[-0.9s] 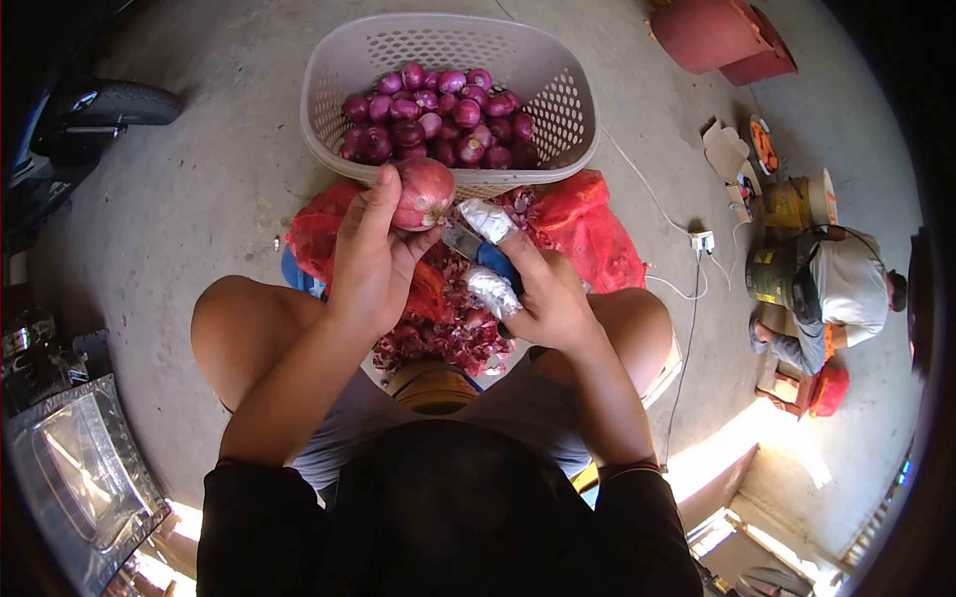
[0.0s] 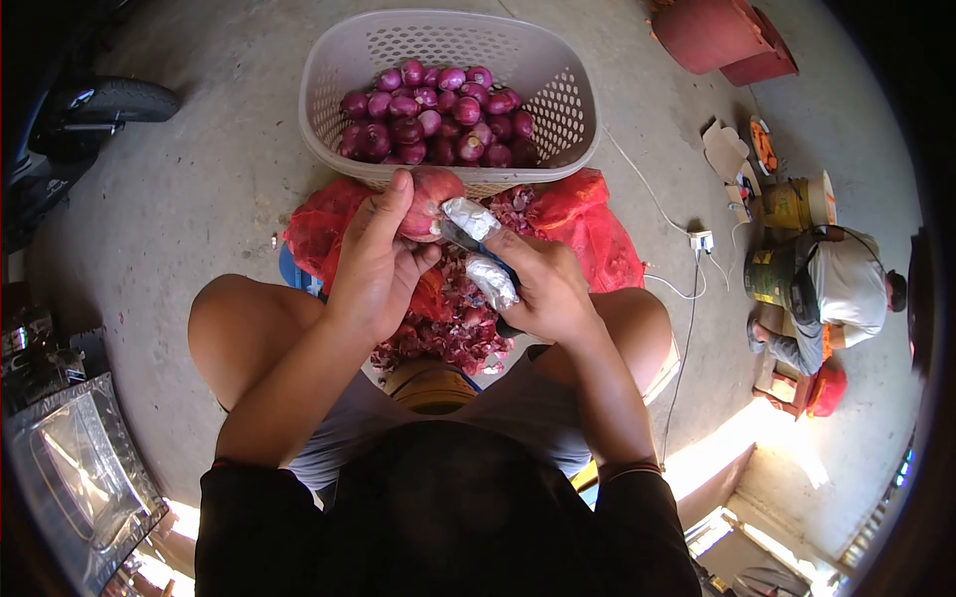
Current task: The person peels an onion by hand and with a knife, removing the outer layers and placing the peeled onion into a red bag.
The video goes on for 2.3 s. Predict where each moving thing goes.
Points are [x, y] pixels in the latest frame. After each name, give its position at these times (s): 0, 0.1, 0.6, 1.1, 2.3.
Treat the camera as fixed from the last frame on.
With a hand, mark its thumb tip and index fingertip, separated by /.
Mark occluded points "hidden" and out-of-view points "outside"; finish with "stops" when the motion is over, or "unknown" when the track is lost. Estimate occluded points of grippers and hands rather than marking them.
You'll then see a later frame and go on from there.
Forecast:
unpeeled red onion: [429, 203] [430, 201] [428, 202] [431, 203] [451, 220]
small knife with blue handle: [481, 252] [482, 250] [485, 254] [483, 248] [512, 237]
left hand: [385, 179]/[428, 188] [384, 176]/[428, 183] [387, 171]/[422, 182] [397, 173]/[430, 194] [435, 202]/[430, 201]
right hand: [494, 293]/[475, 229] [489, 289]/[474, 229] [486, 286]/[475, 215] [481, 283]/[474, 223] [501, 264]/[501, 210]

